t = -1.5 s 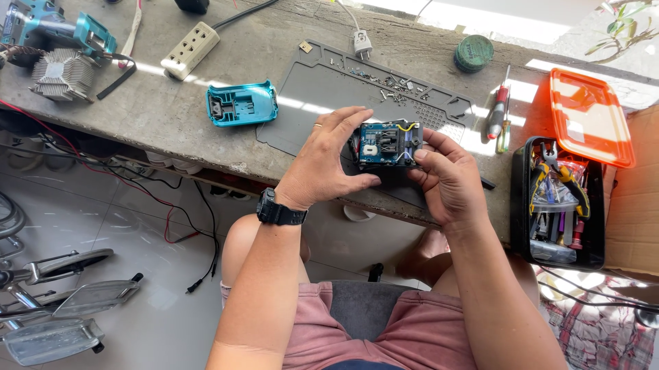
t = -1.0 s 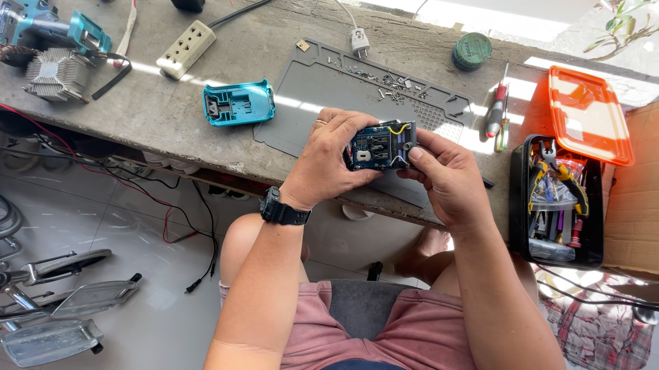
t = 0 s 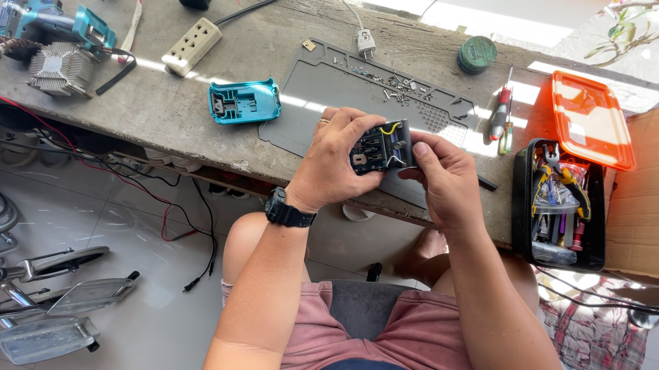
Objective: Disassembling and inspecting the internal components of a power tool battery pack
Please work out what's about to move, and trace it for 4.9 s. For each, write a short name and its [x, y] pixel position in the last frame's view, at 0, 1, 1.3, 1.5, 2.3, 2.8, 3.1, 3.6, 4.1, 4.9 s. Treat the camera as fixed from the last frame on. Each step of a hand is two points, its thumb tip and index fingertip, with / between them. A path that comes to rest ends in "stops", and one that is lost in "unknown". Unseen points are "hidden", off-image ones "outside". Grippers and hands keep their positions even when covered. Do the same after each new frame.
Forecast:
purple battery cell pack with circuit board: [381, 147] [381, 150] [381, 146] [370, 132] [339, 147] [342, 146] [347, 147] [350, 147] [354, 150] [361, 151]
black battery bottom casing: [396, 169] [409, 171] [409, 169] [393, 150] [404, 153] [404, 152] [405, 149] [412, 150] [434, 152] [434, 152]
left hand: [379, 174]/[386, 120] [384, 176]/[383, 126] [384, 174]/[382, 121] [375, 162]/[366, 109] [336, 175]/[336, 123] [338, 169]/[340, 127] [347, 176]/[344, 127] [351, 178]/[345, 119] [359, 182]/[352, 119] [361, 192]/[356, 117]
right hand: [416, 145]/[409, 134] [400, 162]/[398, 156] [399, 166]/[400, 158] [406, 166]/[409, 162] [421, 173]/[425, 173] [418, 170]/[421, 162] [393, 165]/[395, 149] [377, 172]/[377, 153] [367, 189]/[365, 142] [374, 178]/[364, 162]

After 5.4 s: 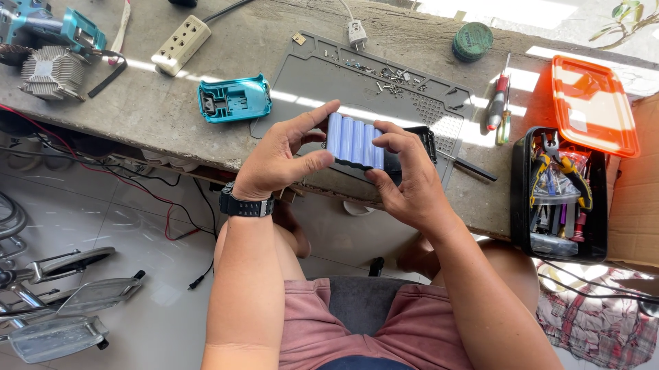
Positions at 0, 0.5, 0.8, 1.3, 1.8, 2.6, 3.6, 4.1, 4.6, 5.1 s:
purple battery cell pack with circuit board: [355, 142] [355, 141] [355, 141] [354, 141] [354, 142] [350, 140] [363, 154] [359, 175] [368, 175] [361, 158]
green insulating paper strip: hidden hidden hidden hidden hidden [351, 123] [363, 171] [369, 196] [382, 174] [373, 154]
left hand: [336, 157]/[337, 104] [345, 175]/[339, 102] [346, 174]/[340, 101] [344, 175]/[341, 101] [341, 175]/[344, 101] [342, 143]/[322, 101] [339, 177]/[347, 121] [350, 215]/[375, 141] [370, 221]/[383, 135] [369, 198]/[368, 127]
right hand: [367, 168]/[378, 141] [368, 166]/[378, 141] [367, 166]/[376, 141] [366, 166]/[378, 142] [365, 167]/[381, 140] [358, 162]/[375, 150] [383, 174]/[386, 142] [385, 183]/[384, 162] [384, 159]/[383, 140] [381, 188]/[385, 171]

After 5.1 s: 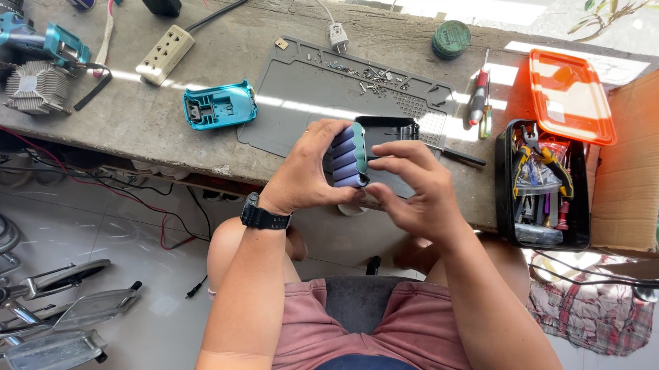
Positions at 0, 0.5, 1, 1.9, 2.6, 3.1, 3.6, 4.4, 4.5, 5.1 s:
green insulating paper strip: [360, 150] [361, 151] [363, 149] [364, 150] [397, 134] [403, 130] [404, 133] [399, 136] stops
left hand: [359, 194]/[354, 124] [357, 197]/[357, 127] [356, 199]/[362, 130] [357, 198]/[363, 131] [354, 203]/[365, 134] [345, 202]/[362, 131] [345, 198]/[358, 127] [346, 198]/[356, 127] [347, 198]/[355, 128] [351, 195]/[351, 128]
right hand: [368, 183]/[371, 166] [378, 165]/[373, 168] [392, 149]/[387, 151] [360, 167]/[374, 131] [395, 132]/[395, 133] [405, 126]/[404, 124] [402, 129]/[402, 128] stops

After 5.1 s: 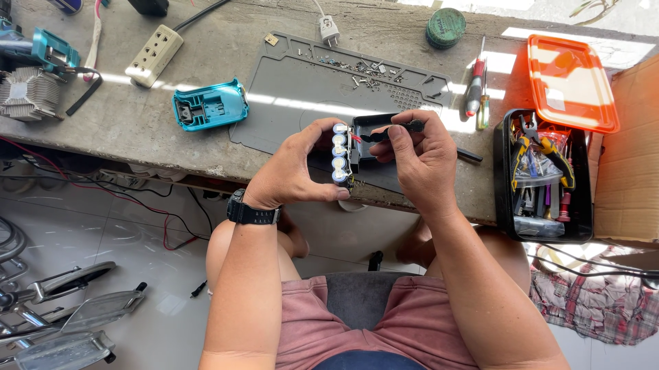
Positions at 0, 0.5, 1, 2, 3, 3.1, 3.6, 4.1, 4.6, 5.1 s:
purple battery cell pack with circuit board: [342, 155] [342, 156] [346, 161] [351, 158] [339, 153] [338, 152] [335, 149] [334, 143] [327, 132] [332, 139]
green insulating paper strip: [393, 132] [393, 132] [382, 115] [399, 120] [421, 128] [428, 135] [401, 155] [383, 170] [381, 156] [362, 162]
left hand: [346, 194]/[344, 125] [348, 196]/[345, 125] [355, 203]/[350, 126] [359, 191]/[349, 125] [342, 190]/[347, 120] [341, 193]/[344, 121] [337, 193]/[339, 111] [322, 155]/[324, 105] [302, 118]/[323, 106] [316, 129]/[322, 99]
right hand: [395, 127]/[394, 124] [395, 126]/[395, 124] [397, 132]/[397, 126] [409, 132]/[411, 119] [404, 141]/[408, 129] [406, 138]/[408, 130] [384, 147]/[381, 143] [365, 161]/[359, 157] [363, 146]/[360, 135] [339, 157]/[339, 141]

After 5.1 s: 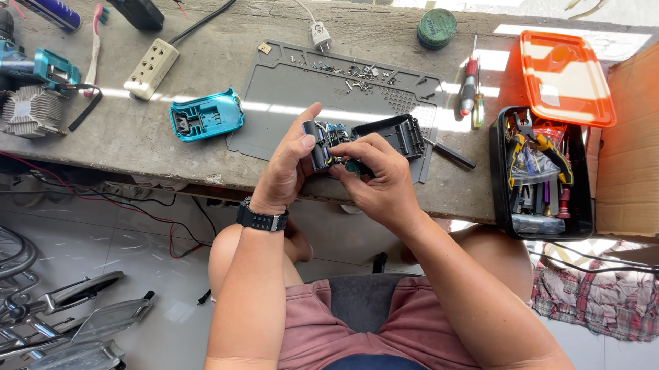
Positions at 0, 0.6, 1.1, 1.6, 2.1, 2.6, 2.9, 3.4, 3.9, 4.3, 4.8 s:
purple battery cell pack with circuit board: [325, 145] [325, 144] [324, 144] [322, 141] [322, 141] [324, 142] [324, 142] [325, 142] [365, 136] [350, 130] [354, 115]
green insulating paper strip: [355, 166] [361, 172] [351, 174] [374, 160] [377, 161] [362, 186] [379, 158] [389, 152] [186, 120] [205, 120] [218, 119]
left hand: [309, 135]/[316, 105] [302, 135]/[317, 104] [300, 135]/[315, 103] [297, 128]/[318, 104] [295, 130]/[321, 103] [298, 130]/[322, 100] [297, 131]/[322, 103] [297, 130]/[320, 102] [280, 117]/[297, 91] [252, 104]/[272, 81] [305, 105]/[326, 93]
right hand: [333, 163]/[331, 146] [340, 164]/[340, 155] [334, 165]/[330, 154] [354, 155]/[355, 144] [363, 152]/[359, 145] [358, 179]/[344, 167] [362, 163]/[366, 135] [406, 156]/[377, 127] [199, 122]/[181, 120] [226, 102]/[232, 108] [211, 106]/[202, 105]

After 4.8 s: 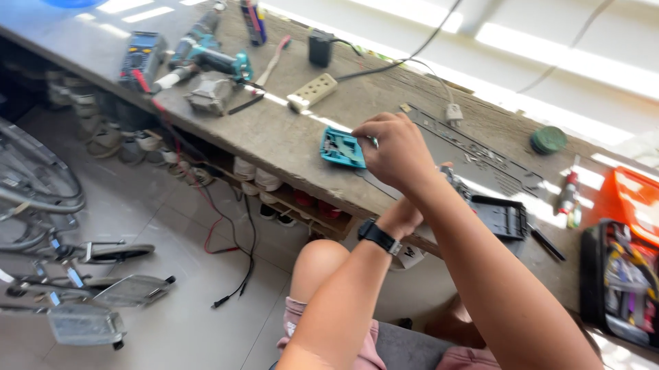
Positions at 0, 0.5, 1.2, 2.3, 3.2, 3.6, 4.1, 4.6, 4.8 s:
purple battery cell pack with circuit board: [455, 185] [443, 196] [446, 195] [448, 196] [438, 195] stops
left hand: [418, 163]/[432, 160] [431, 177]/[443, 167] [429, 184]/[448, 162] [432, 166]/[469, 175] [420, 164]/[451, 180] [422, 164]/[453, 181] stops
right hand: [361, 140]/[352, 136] [488, 205]/[487, 199] [459, 221]/[461, 208] [451, 222]/[445, 216] [482, 210]/[477, 204] [480, 212]/[476, 207] [483, 214]/[478, 208] [481, 212]/[475, 204] [480, 213]/[474, 205]

